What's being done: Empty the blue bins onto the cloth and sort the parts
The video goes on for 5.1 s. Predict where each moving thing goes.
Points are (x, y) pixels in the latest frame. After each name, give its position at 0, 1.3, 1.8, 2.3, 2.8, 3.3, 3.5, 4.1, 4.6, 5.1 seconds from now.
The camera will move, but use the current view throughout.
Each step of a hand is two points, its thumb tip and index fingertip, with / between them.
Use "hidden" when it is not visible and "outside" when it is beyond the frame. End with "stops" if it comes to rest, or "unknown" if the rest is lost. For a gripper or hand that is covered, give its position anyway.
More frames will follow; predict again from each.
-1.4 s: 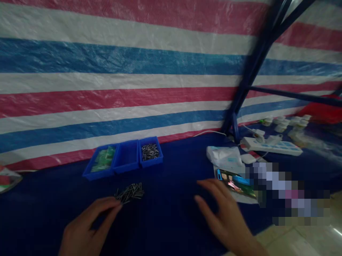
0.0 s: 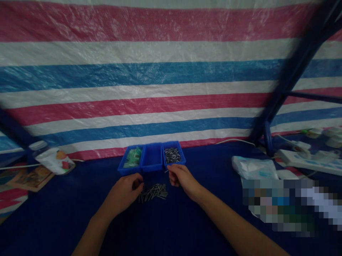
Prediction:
blue plastic bin: (132, 159) hidden (123, 163) (126, 166) (129, 171) (127, 168) stops
blue plastic bin: (173, 154) (174, 154) (179, 156) (179, 160) (178, 162) (177, 157) stops
heap of green packets: (133, 158) hidden (123, 162) (129, 167) (137, 174) (149, 191) stops
heap of silver screws: (173, 155) (173, 154) (180, 157) (179, 160) (176, 164) (172, 172) (172, 172) (177, 186) stops
right hand: (167, 164)/(171, 174) (177, 145)/(179, 148) (185, 152)/(185, 153) (184, 162)/(189, 166) (180, 168)/(184, 172) (179, 173)/(183, 174) (179, 173)/(183, 174) (179, 177)/(182, 176) (182, 177)/(183, 176) (184, 175)/(185, 174)

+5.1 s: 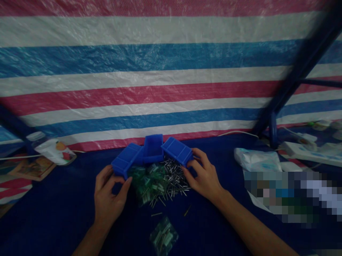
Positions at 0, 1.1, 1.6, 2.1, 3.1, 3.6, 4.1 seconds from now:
blue plastic bin: (127, 160) (126, 158) (116, 149) (121, 149) (129, 149) stops
blue plastic bin: (177, 151) (182, 147) (183, 141) (176, 138) (177, 139) (172, 141) (169, 145)
left hand: (128, 178)/(124, 182) (126, 176)/(123, 180) (115, 157)/(100, 154) unknown
right hand: (185, 167)/(187, 166) (190, 162)/(192, 161) (189, 144)/(194, 142) (182, 135)/(185, 135) (185, 136)/(185, 135) (181, 138)/(181, 136) (175, 142)/(175, 135)

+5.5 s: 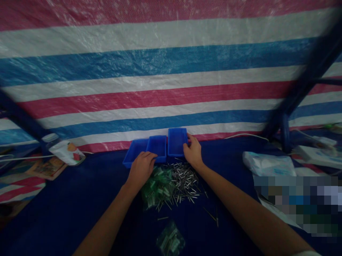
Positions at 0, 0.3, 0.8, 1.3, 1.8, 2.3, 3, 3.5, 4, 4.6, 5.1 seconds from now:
blue plastic bin: (177, 142) (177, 144) (175, 148) stops
small clear bag of parts: (170, 239) (170, 239) (170, 239) (170, 239) (170, 239) (170, 239) (170, 239) (173, 215) stops
left hand: (154, 159)/(158, 157) (155, 159)/(158, 157) (153, 159)/(156, 159) (154, 161)/(159, 161) (154, 160)/(159, 158) (157, 161)/(163, 155) (155, 255)/(157, 212) (159, 218)/(160, 185) (147, 157)/(150, 155) (144, 160)/(140, 154) (144, 160)/(140, 153)
right hand: (186, 144)/(185, 133) (185, 144)/(184, 134) (182, 147)/(180, 139) (184, 149)/(181, 140) (184, 150)/(181, 140) (183, 148)/(182, 141) (213, 221)/(210, 209) (188, 201)/(184, 203) (188, 162)/(186, 165) (183, 172)/(183, 172) (184, 163)/(181, 164)

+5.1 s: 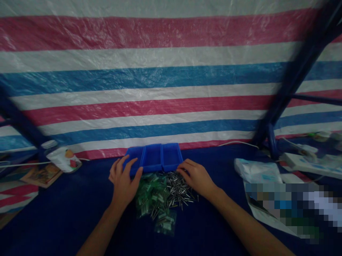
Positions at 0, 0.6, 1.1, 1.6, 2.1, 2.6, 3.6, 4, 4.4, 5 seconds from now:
silver screw: hidden hidden hidden (175, 166) (173, 159) (172, 153) hidden hidden hidden hidden
silver screw: hidden hidden hidden hidden hidden hidden hidden (164, 190) (161, 186) (178, 171)
left hand: (140, 168)/(137, 161) (158, 182)/(158, 185) (159, 187)/(159, 192) (146, 180)/(147, 186) (145, 179)/(147, 184) (145, 178)/(146, 184) (158, 188)/(160, 187) (161, 190)/(162, 198) (160, 187)/(158, 198) (153, 185)/(155, 189)
right hand: (178, 171)/(176, 172) (167, 182)/(164, 181) (164, 191)/(159, 190) (180, 164)/(179, 166) (179, 161)/(183, 170) (176, 175)/(176, 177) (169, 179)/(167, 180) (160, 200)/(169, 194) (163, 185)/(162, 184) (179, 167)/(179, 173)

